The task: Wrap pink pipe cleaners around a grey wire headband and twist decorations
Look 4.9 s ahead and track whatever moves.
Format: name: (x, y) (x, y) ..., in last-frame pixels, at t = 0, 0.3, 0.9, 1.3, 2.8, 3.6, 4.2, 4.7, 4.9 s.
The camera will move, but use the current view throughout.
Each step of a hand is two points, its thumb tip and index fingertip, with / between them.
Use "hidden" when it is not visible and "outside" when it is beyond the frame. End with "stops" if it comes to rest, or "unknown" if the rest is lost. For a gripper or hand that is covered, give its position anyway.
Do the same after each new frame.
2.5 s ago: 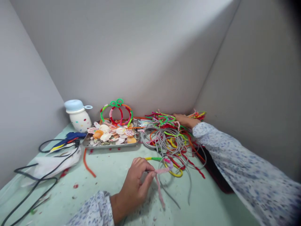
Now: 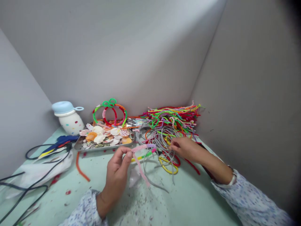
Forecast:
wire headband wrapped in pink and colored pipe cleaners: (143, 148) (140, 143) (147, 142) (172, 173) (150, 171) (149, 176) stops
bundle of grey wire headbands: (165, 140) (164, 139) (162, 140) (162, 135) (169, 145) stops
left hand: (130, 152)/(132, 153) (126, 148)/(128, 150) (131, 148)/(132, 151) (152, 175)/(154, 182) (148, 171)/(149, 177) (147, 175)/(146, 182) (148, 175)/(147, 183) (147, 175)/(149, 183) (147, 176)/(149, 182)
right hand: (170, 148)/(172, 150) (169, 148)/(169, 151) (168, 136)/(169, 140) (163, 131)/(165, 138) (154, 174)/(149, 174) (152, 178)/(151, 180) (152, 178)/(152, 181) (153, 177)/(151, 180) (153, 175)/(151, 179)

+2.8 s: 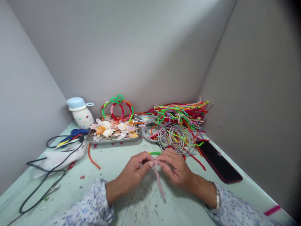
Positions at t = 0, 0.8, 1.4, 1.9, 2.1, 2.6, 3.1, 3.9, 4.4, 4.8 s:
left hand: (154, 161)/(155, 167) (153, 165)/(152, 172) (154, 165)/(153, 173) (153, 165)/(154, 173) (153, 166)/(155, 171) (154, 165)/(153, 164) (156, 166)/(153, 165) (155, 167)/(153, 169) stops
right hand: (160, 164)/(155, 164) (157, 168)/(157, 170) (158, 168)/(157, 171) (159, 167)/(157, 170) (159, 165)/(157, 168) stops

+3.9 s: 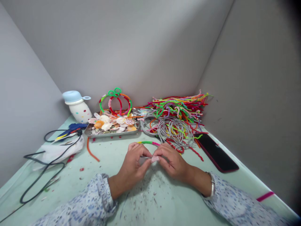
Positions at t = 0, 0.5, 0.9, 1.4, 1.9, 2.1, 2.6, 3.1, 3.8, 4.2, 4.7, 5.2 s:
wire headband wrapped in pink and colored pipe cleaners: (154, 158) (152, 156) (153, 156) (151, 156) (151, 155) (151, 155) (151, 154) (151, 153) (151, 154) (151, 153) stops
left hand: (154, 158)/(151, 160) (153, 158)/(151, 160) (152, 158)/(151, 159) (152, 156)/(150, 160) (151, 154)/(150, 160) (151, 154)/(150, 160) (151, 154)/(150, 160) (152, 154)/(150, 158) (151, 153)/(150, 159) (151, 153)/(150, 159) (150, 152)/(151, 155) (152, 155)/(154, 155)

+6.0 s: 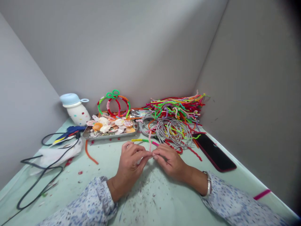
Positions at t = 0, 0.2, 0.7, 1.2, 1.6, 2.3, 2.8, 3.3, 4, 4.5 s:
left hand: (149, 155)/(152, 155) (149, 155)/(153, 155) (149, 155)/(152, 155) (149, 155)/(152, 155) (149, 154)/(152, 155) (149, 154)/(151, 154) (149, 155)/(150, 158) (149, 153)/(150, 156) (150, 153)/(151, 158) (150, 153)/(150, 161)

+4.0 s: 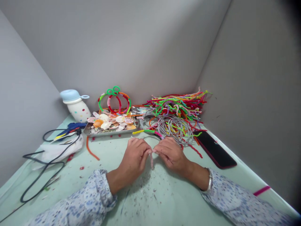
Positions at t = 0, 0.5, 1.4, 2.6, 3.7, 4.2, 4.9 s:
left hand: (151, 149)/(152, 154) (151, 150)/(151, 157) (151, 151)/(151, 158) (154, 155)/(152, 153) (154, 155)/(150, 157) (153, 153)/(151, 156) (151, 150)/(150, 154)

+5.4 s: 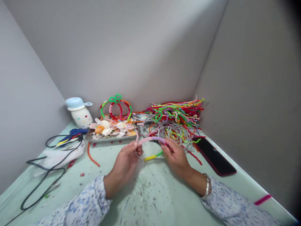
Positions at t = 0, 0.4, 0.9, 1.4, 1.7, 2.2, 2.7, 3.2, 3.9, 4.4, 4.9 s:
wire headband wrapped in pink and colored pipe cleaners: (150, 139) (149, 133) (147, 129) (148, 130) (150, 132) (156, 143) (157, 149) (152, 145) (148, 147) (148, 151) (150, 147)
left hand: (139, 143)/(138, 146) (137, 143)/(137, 144) (134, 141)/(135, 139) (136, 143)/(136, 144) (138, 141)/(138, 142) (150, 144)/(151, 150) (149, 148)/(149, 157) (145, 144)/(144, 152) (147, 147)/(148, 152) (147, 148)/(146, 155) (146, 147)/(147, 146)
right hand: (162, 146)/(159, 141) (162, 145)/(158, 147) (158, 148)/(156, 146) (158, 148)/(156, 147) (163, 144)/(167, 134) (151, 145)/(151, 147) (152, 152)/(151, 156) (152, 155)/(149, 158) (152, 151)/(150, 153) (152, 153)/(150, 154) (154, 149)/(152, 151)

